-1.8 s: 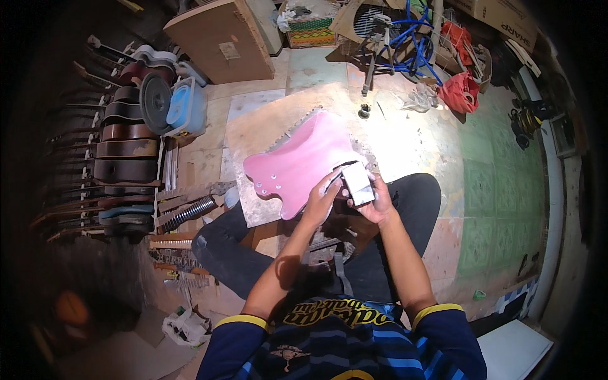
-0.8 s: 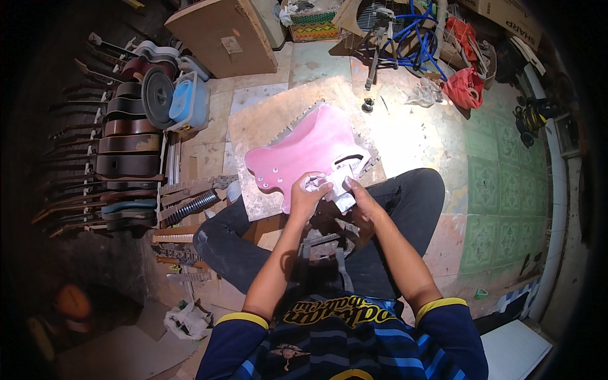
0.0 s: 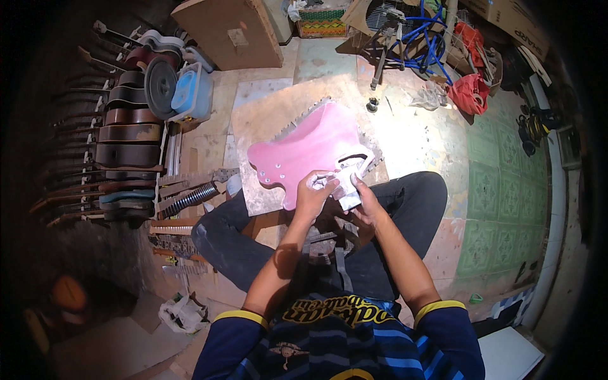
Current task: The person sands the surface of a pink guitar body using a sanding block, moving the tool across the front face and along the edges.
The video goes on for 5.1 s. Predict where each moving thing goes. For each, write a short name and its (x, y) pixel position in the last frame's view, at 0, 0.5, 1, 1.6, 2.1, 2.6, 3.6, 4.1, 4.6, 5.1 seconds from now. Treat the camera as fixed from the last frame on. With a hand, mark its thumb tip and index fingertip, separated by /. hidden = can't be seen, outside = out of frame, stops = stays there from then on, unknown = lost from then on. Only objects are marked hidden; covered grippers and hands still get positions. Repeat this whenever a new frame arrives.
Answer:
sanding block wrapped in sandpaper: (347, 189) (345, 202) (355, 155) (355, 133) (360, 144) (349, 119) (353, 122) (359, 128) (358, 142) (349, 116)
left hand: (337, 184)/(332, 174) (328, 202)/(329, 174) (329, 160)/(306, 139) (336, 169)/(321, 142) (337, 170)/(322, 143) (333, 169)/(319, 140) (333, 167)/(320, 140) (338, 165)/(325, 138) unknown
right hand: (353, 174)/(337, 177) (348, 192)/(334, 180) (354, 157)/(354, 140) (356, 141)/(355, 123) (360, 149)/(358, 133) (350, 128)/(349, 115) (355, 132)/(353, 118) (360, 135)/(358, 119) (358, 144)/(359, 129) (353, 128)/(350, 112)

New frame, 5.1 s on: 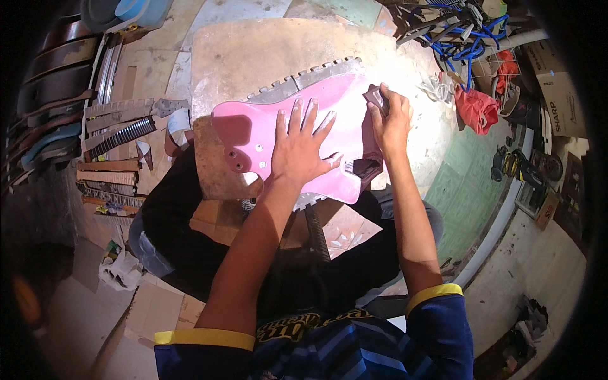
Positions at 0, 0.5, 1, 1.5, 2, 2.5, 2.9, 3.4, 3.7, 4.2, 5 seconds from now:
sanding block wrapped in sandpaper: (375, 98) (355, 140) (363, 111) (364, 99) (339, 125) (355, 84) (360, 85) (344, 140) (365, 138) (377, 122) (385, 109)
left hand: (339, 155)/(332, 114) (338, 152)/(332, 114) (337, 153)/(331, 113) (335, 153)/(324, 109) (333, 154)/(320, 109) unknown
right hand: (372, 115)/(379, 95) (358, 143)/(366, 122) (361, 123)/(367, 103) (360, 111)/(367, 91) (338, 133)/(342, 111) (350, 101)/(355, 79) (356, 100)/(363, 79) (350, 143)/(352, 121) (364, 139)/(372, 120) (374, 130)/(383, 111) (382, 118)/(390, 99)

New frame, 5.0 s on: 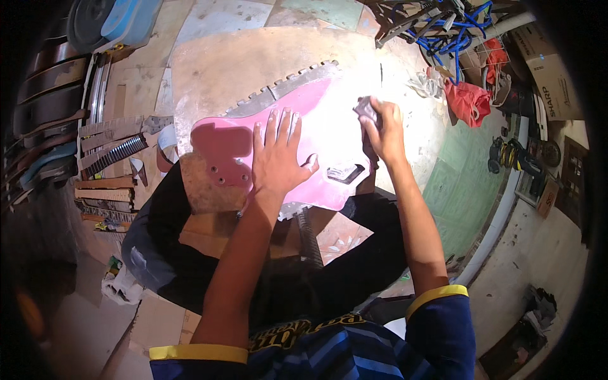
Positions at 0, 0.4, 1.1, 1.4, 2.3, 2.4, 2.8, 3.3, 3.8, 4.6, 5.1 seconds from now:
sanding block wrapped in sandpaper: (367, 110) (371, 107) (336, 120) (309, 137) (346, 89) (307, 136) (303, 146) (318, 146) (359, 130) (364, 126) (312, 168)
right hand: (364, 120)/(371, 100) (365, 115)/(377, 96) (341, 130)/(342, 108) (317, 149)/(312, 127) (342, 106)/(348, 88) (311, 148)/(309, 126) (310, 157)/(309, 135) (322, 160)/(319, 138) (358, 141)/(369, 120) (357, 136)/(370, 117) (321, 178)/(319, 157)

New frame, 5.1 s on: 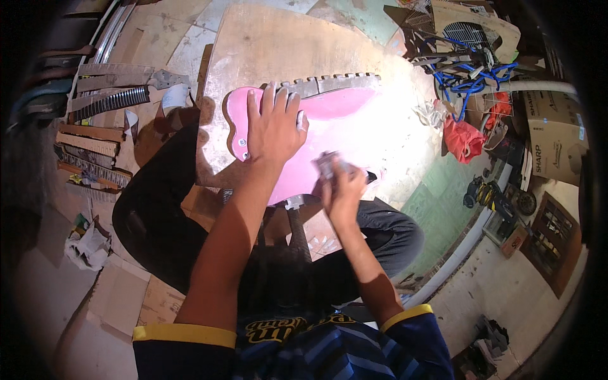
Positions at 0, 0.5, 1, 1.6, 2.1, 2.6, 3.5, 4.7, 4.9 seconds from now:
sanding block wrapped in sandpaper: (329, 165) (343, 129) (403, 91) (439, 177) (437, 175) (433, 168) (428, 161) stops
left hand: (301, 113)/(293, 93) (297, 112)/(290, 92) (298, 113)/(292, 91) (343, 93)/(338, 66) (347, 139)/(354, 112) (326, 170)/(337, 146) (263, 114)/(250, 85) (351, 105)/(358, 79) (348, 148)/(355, 123)
right hand: (334, 177)/(339, 157) (345, 144)/(349, 123) (398, 97)/(409, 82) (439, 171)/(444, 165) (434, 171)/(441, 162) (429, 166)/(438, 158) (423, 162)/(434, 152) stops

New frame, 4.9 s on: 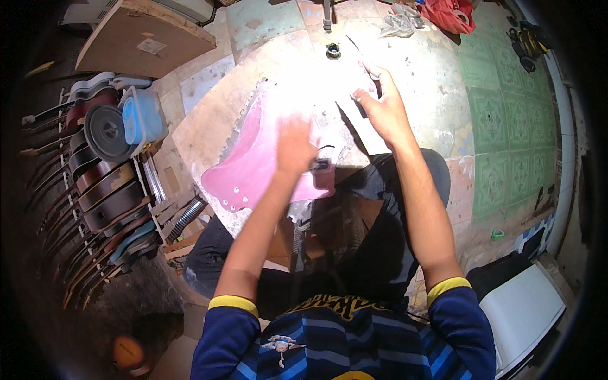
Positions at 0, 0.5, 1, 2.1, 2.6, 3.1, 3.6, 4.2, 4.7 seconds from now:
pink guitar body: (278, 158) (278, 158) (268, 156) (270, 149) stops
sanding block wrapped in sandpaper: (366, 86) (362, 86) (339, 111) (317, 192) (323, 183) (322, 185) (324, 179) (335, 141) (319, 169)
left hand: (319, 138)/(306, 115) (265, 161)/(241, 145) (242, 200)/(238, 198) (292, 185)/(251, 147) (293, 186)/(253, 145) (292, 185)/(251, 146) (294, 186)/(254, 147) (291, 189)/(253, 148) (288, 195)/(253, 149)
right hand: (354, 91)/(365, 68) (352, 97)/(360, 76) (336, 118)/(342, 101) (330, 196)/(309, 192) (333, 190)/(317, 177) (337, 192)/(317, 182) (334, 187)/(319, 174) (340, 147)/(333, 130) (329, 177)/(319, 161)

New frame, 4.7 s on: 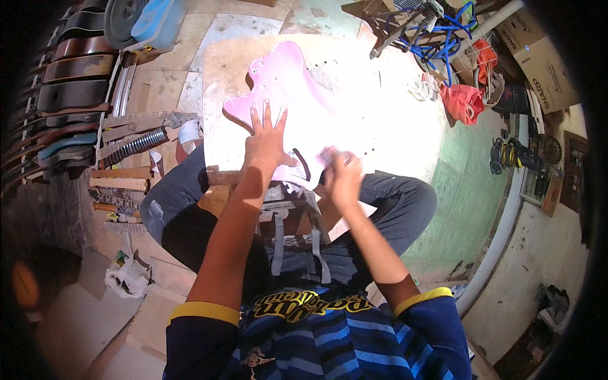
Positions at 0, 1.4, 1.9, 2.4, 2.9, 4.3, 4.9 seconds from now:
sanding block wrapped in sandpaper: (330, 157) (321, 161) (345, 140) (340, 152) (342, 154) (312, 146) (321, 153)
right hand: (334, 168)/(335, 150) (319, 173)/(313, 155) (347, 151)/(350, 132) (339, 164)/(343, 146) (344, 164)/(343, 147) (322, 155)/(319, 137) (324, 161)/(326, 145)

